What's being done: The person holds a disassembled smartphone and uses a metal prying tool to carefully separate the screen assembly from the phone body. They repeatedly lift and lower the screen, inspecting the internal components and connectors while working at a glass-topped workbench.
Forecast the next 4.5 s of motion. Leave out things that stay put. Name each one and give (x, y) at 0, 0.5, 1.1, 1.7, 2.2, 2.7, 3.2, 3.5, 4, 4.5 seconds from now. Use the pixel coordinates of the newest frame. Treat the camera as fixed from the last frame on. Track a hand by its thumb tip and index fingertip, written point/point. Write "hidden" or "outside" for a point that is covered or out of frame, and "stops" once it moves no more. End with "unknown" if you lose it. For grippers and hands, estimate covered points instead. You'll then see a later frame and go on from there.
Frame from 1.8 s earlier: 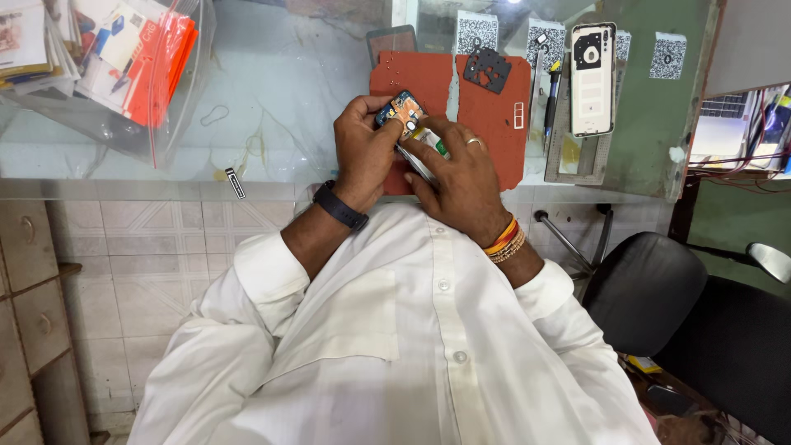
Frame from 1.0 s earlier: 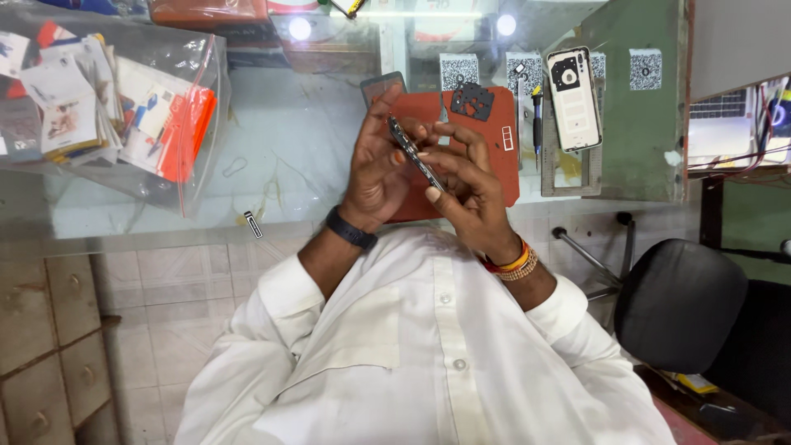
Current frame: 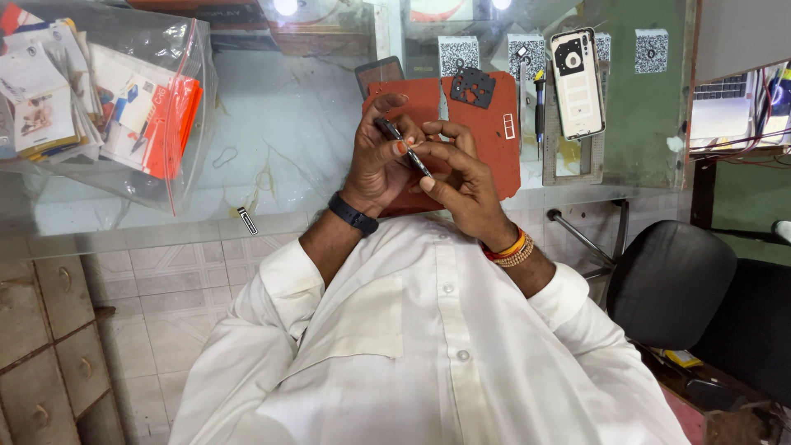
disassembled smartphone: (408, 151) (413, 170) (413, 171) (415, 168) (416, 169) (417, 167) (419, 167) stops
left hand: (404, 146)/(402, 99) (409, 149)/(401, 105) (412, 147)/(401, 106) (417, 147)/(405, 105) (418, 146)/(406, 105) (419, 146)/(408, 104) (423, 143)/(411, 103) (426, 142)/(413, 102) (427, 140)/(413, 100) (429, 136)/(416, 97)
right hand: (422, 178)/(412, 148) (428, 164)/(427, 160) (427, 164)/(425, 161) (431, 164)/(429, 160) (432, 163)/(430, 160) (436, 161)/(433, 159) (439, 159)/(437, 156) (442, 156)/(439, 155) (444, 152)/(444, 150) (446, 150)/(445, 149)

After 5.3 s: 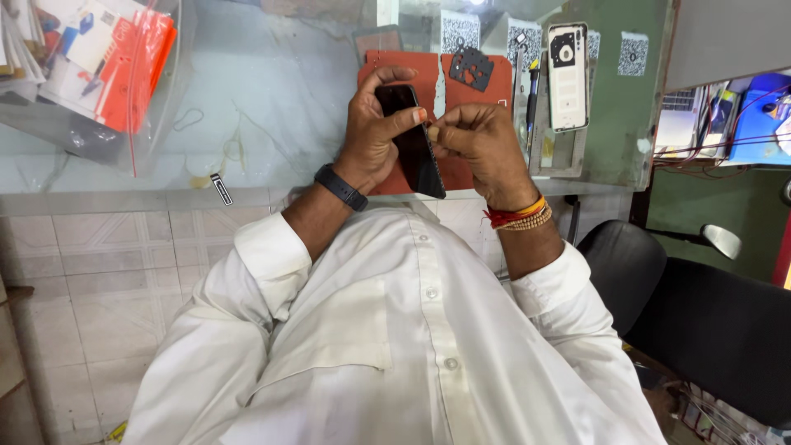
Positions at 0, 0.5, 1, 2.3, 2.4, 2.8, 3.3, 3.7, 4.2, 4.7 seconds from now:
disassembled smartphone: (412, 141) (412, 141) (406, 137) (397, 159) (396, 164) (395, 180) (409, 176) (422, 167) (420, 155) (421, 155)
left hand: (422, 112)/(410, 74) (421, 113)/(408, 74) (409, 107)/(397, 66) (390, 158)/(397, 96) (387, 167)/(398, 100) (378, 194)/(398, 122) (380, 140)/(381, 59) (404, 183)/(394, 73) (395, 143)/(400, 145) (403, 140)/(401, 144)
right hand: (437, 129)/(435, 128) (437, 128)/(436, 128) (437, 156)/(435, 137) (403, 188)/(396, 151) (399, 193)/(394, 156) (395, 215)/(388, 176) (406, 211)/(401, 177) (416, 205)/(415, 174) (414, 190)/(400, 160) (414, 188)/(421, 153)

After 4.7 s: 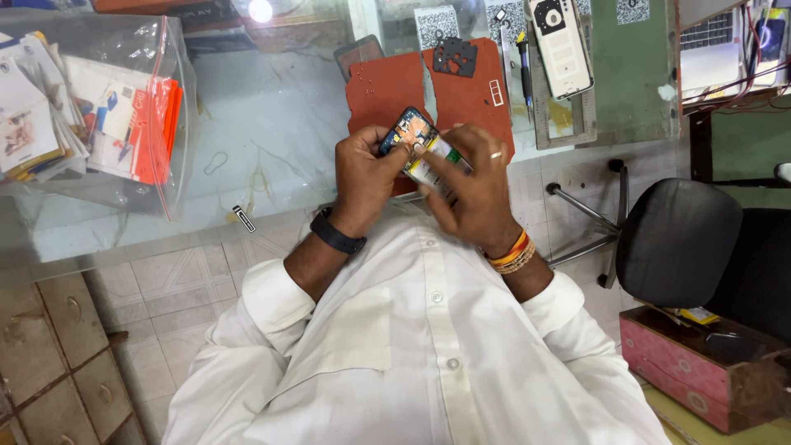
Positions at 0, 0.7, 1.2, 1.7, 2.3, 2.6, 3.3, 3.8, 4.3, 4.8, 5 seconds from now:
disassembled smartphone: (426, 152) (436, 174) (425, 162) (405, 162) (406, 159) (411, 148) (406, 135) (409, 139) (418, 148) stops
left hand: (409, 142)/(407, 145) (423, 150)/(417, 155) (401, 139)/(402, 134) (385, 140)/(384, 139) (375, 153)/(361, 152) (380, 146)/(356, 163) (381, 142)/(360, 154) (383, 149)/(358, 146) (397, 159)/(378, 160) stops
right hand: (424, 186)/(423, 151) (417, 132)/(419, 118) (468, 127)/(465, 111) (437, 178)/(443, 160) (410, 202)/(431, 144) (432, 185)/(434, 126) (438, 162)/(418, 108) (426, 152)/(420, 123) (429, 157)/(427, 125) (427, 155)/(417, 123) (426, 156)/(414, 122)

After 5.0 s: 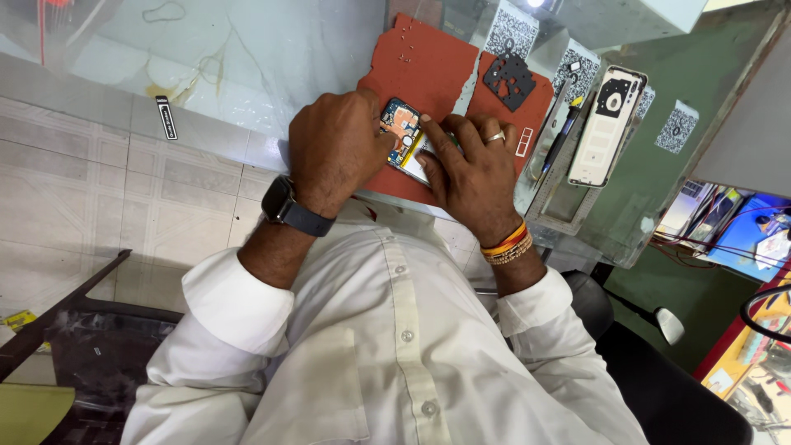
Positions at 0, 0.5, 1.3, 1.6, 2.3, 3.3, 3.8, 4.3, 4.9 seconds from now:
disassembled smartphone: (414, 143) (414, 142) (412, 147) (409, 146) (415, 146) (409, 157) (407, 160) stops
left hand: (386, 136)/(371, 128) (393, 138)/(375, 112) (393, 139)/(401, 102) (395, 140)/(401, 102) (401, 129)/(387, 97) (383, 159)/(395, 129) (380, 174)/(388, 132) stops
right hand: (416, 154)/(425, 114) (420, 152)/(426, 114) (415, 154)/(421, 115) (413, 154)/(416, 114) (419, 146)/(420, 110) (411, 160)/(413, 124) (404, 161)/(408, 125) (406, 164)/(407, 124) (406, 167)/(405, 126)

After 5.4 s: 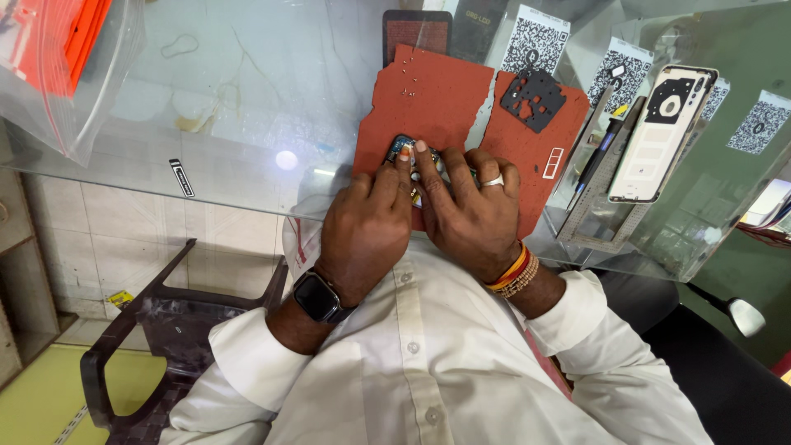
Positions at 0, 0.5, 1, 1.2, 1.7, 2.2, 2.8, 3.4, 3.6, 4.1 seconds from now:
disassembled smartphone: (423, 178) (422, 178) (419, 179) (419, 179) (420, 179) (423, 178) (426, 176) (443, 172) (449, 170) (450, 168)
left hand: (400, 191)/(403, 149) (400, 189)/(402, 147) (395, 190)/(402, 150) (396, 189)/(403, 151) (400, 187)/(401, 151) (403, 187)/(402, 153) (400, 190)/(405, 157) (428, 190)/(428, 167) (433, 191)/(432, 173) (434, 189)/(428, 179)
right hand: (422, 180)/(421, 141) (421, 180)/(421, 141) (424, 182)/(416, 142) (423, 185)/(416, 143) (425, 185)/(416, 143) (425, 184)/(419, 141) (429, 182)/(424, 139) (449, 178)/(439, 133) (451, 182)/(443, 134) (461, 179)/(445, 132)

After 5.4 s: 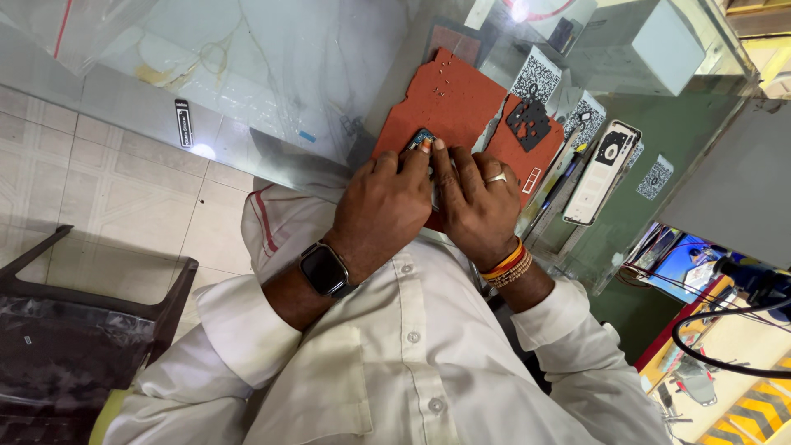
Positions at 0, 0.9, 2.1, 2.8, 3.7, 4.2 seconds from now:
disassembled smartphone: (434, 172) (424, 175) (418, 178) stops
left hand: (416, 182)/(414, 165) (398, 187)/(411, 150) (393, 192)/(404, 151) (386, 190)/(388, 170) (386, 189)/(391, 163) (385, 189)/(392, 159)
right hand: (442, 172)/(440, 137) (434, 180)/(433, 144) (423, 187)/(425, 141) (424, 187)/(421, 142) stops

